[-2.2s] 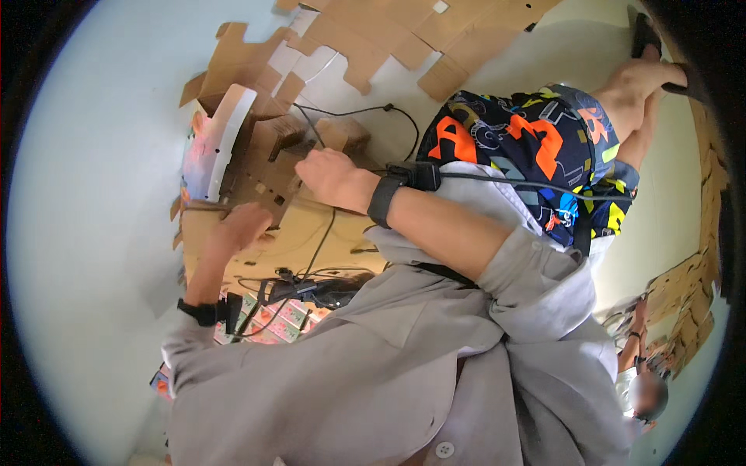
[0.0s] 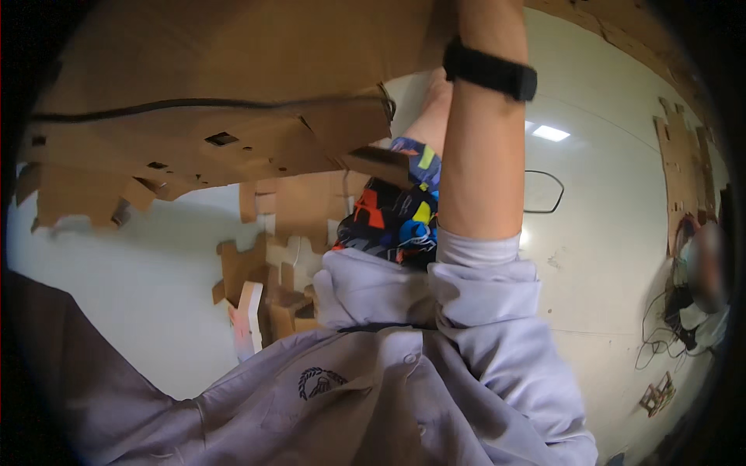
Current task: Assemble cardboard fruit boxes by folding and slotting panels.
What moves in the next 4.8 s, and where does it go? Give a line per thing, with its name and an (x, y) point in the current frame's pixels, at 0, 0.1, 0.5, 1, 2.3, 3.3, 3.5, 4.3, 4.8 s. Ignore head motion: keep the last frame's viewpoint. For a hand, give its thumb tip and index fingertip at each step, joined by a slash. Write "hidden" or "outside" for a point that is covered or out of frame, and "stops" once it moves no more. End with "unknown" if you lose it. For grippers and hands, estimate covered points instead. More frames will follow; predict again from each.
stack of flat cardboard box blanks: (233, 82) (278, 65) (509, 49) (494, 88) (473, 143) (544, 97) (546, 73) hidden hidden
printed cardboard fruit box blank: hidden hidden hidden hidden (488, 77) (528, 35) outside (529, 67) (540, 59)
left hand: (260, 23)/(265, 10) outside outside (478, 131)/(488, 119) (436, 49)/(411, 46) (410, 51)/(415, 49) outside/(371, 4) (525, 235)/(533, 210) (441, 66)/(447, 75)

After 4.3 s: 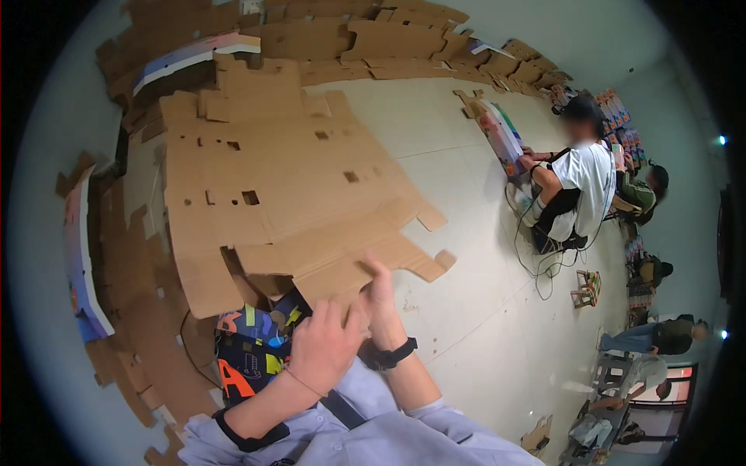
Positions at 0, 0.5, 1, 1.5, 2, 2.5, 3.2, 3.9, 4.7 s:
printed cardboard fruit box blank: (297, 181) (305, 166) (349, 153) (320, 93) (351, 66) (376, 100) (239, 240) (270, 211) (261, 237)
left hand: (361, 335)/(354, 314) (221, 227)/(230, 229) (221, 235)/(220, 224) (245, 226)/(241, 197) (322, 189)/(305, 160) (234, 343)/(224, 254) (101, 324)/(116, 285) (234, 360)/(233, 330) (230, 325)/(235, 310)
right hand: (365, 249)/(356, 244) (373, 244)/(381, 225) (391, 226)/(399, 205) (401, 159)/(417, 143) (525, 117)/(537, 116) (533, 192)/(534, 175) (458, 213)/(438, 213) (353, 328)/(342, 303) (323, 327)/(314, 289)

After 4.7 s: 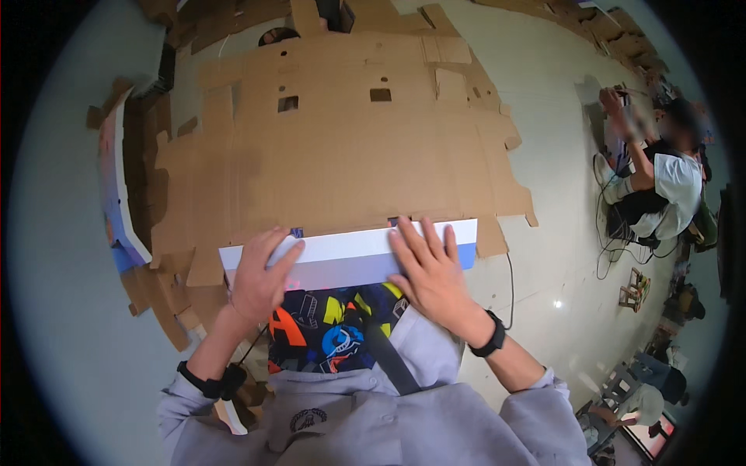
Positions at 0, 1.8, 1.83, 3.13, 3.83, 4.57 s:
printed cardboard fruit box blank: (338, 163) (331, 139) (331, 138) (341, 270) (321, 273) (332, 273)
left hand: (288, 265)/(296, 248) (271, 205)/(296, 172) (269, 202)/(296, 170) (281, 381)/(300, 357) (301, 413)/(309, 375) (227, 149)/(222, 130)
right hand: (396, 277)/(396, 234) (413, 201)/(388, 168) (412, 202)/(387, 167) (486, 138)/(477, 144) (373, 131)/(394, 110) (385, 134)/(418, 112)

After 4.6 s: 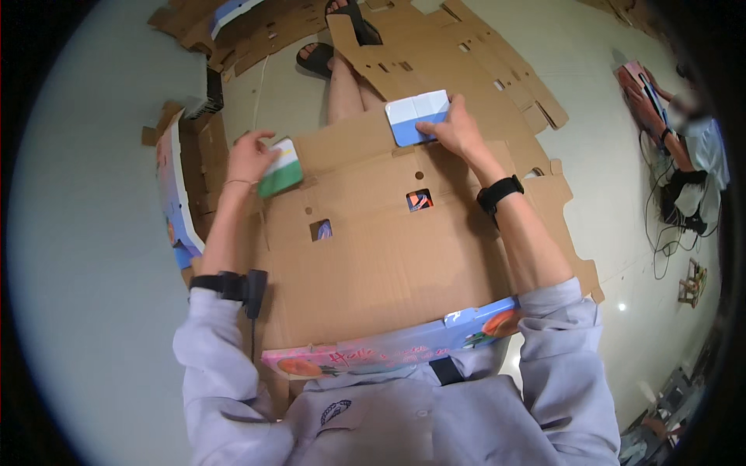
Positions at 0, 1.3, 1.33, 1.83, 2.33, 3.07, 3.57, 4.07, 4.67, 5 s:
printed cardboard fruit box blank: (385, 268) (392, 273) (394, 281) (385, 240) (396, 232) (412, 132) (580, 58) stops
printed cardboard fruit box blank: hidden hidden hidden hidden hidden hidden (443, 91) (444, 92) (397, 72) outside
left hand: (276, 154)/(271, 138) (339, 247)/(338, 217) (345, 256)/(350, 225) (332, 205)/(333, 163) (223, 353)/(229, 350) (238, 197)/(232, 191) (375, 182)/(378, 170) (325, 381)/(319, 352) outside (282, 218)/(336, 169)
right hand: (420, 126)/(449, 103) (445, 219)/(421, 197) (440, 231)/(411, 209) (442, 164)/(421, 130) (582, 320)/(580, 308) (594, 176)/(596, 163) (584, 134)/(579, 134) (445, 184)/(465, 181) (489, 114)/(492, 118) (566, 24)/(553, 28)

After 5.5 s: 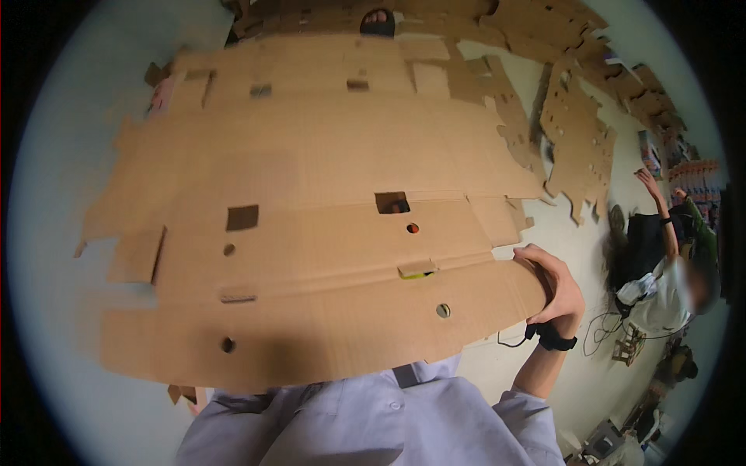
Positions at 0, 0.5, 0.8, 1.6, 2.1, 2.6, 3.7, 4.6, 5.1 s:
printed cardboard fruit box blank: (315, 157) (330, 182) (335, 166) (351, 167) (355, 157) (362, 188) (363, 255) (366, 257) (371, 248)
left hand: (126, 254)/(145, 216) (161, 324)/(175, 279) (263, 305)/(249, 255) (275, 258)/(267, 248) (302, 233)/(320, 213) (304, 252)/(307, 229) (247, 122)/(234, 128) (205, 138)/(213, 124) (279, 121)/(269, 116)
right hand: (525, 323)/(514, 258) (574, 288)/(549, 239) (456, 289)/(458, 231) (439, 250)/(455, 247) (438, 239)/(420, 208) (426, 258)/(443, 243) (486, 128)/(484, 135) (472, 114)/(491, 97) (441, 115)/(436, 110)

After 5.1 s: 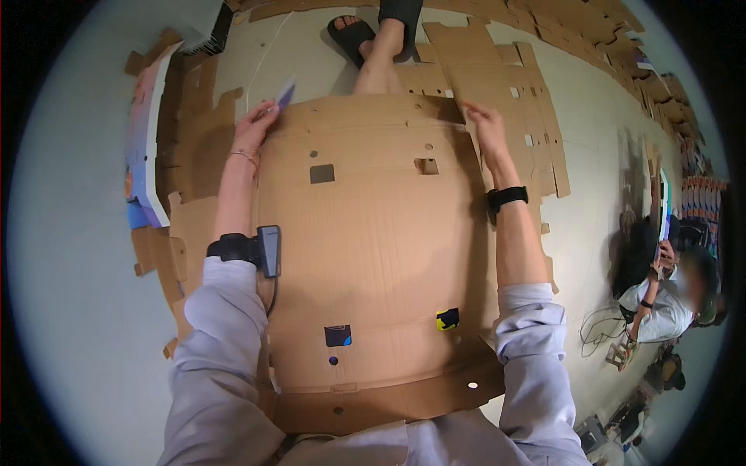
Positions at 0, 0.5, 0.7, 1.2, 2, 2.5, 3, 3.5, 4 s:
printed cardboard fruit box blank: (379, 245) (384, 254) (386, 260) (386, 249) (381, 245) (371, 238) (368, 214) (393, 208) (384, 197)
left hand: (278, 111)/(266, 102) (287, 128)/(274, 107) (279, 157)/(280, 136) (303, 183)/(314, 140) (305, 185)/(306, 153) (155, 301)/(158, 295) (198, 313)/(209, 296) (218, 239)/(191, 232) (217, 248)/(214, 250)
right hand: (467, 110)/(461, 103) (464, 130)/(476, 117) (466, 162)/(475, 152) (460, 195)/(463, 157) (467, 196)/(475, 174) (541, 333)/(542, 326) (537, 281)/(523, 268) (542, 277)/(545, 274) (577, 264)/(597, 251)

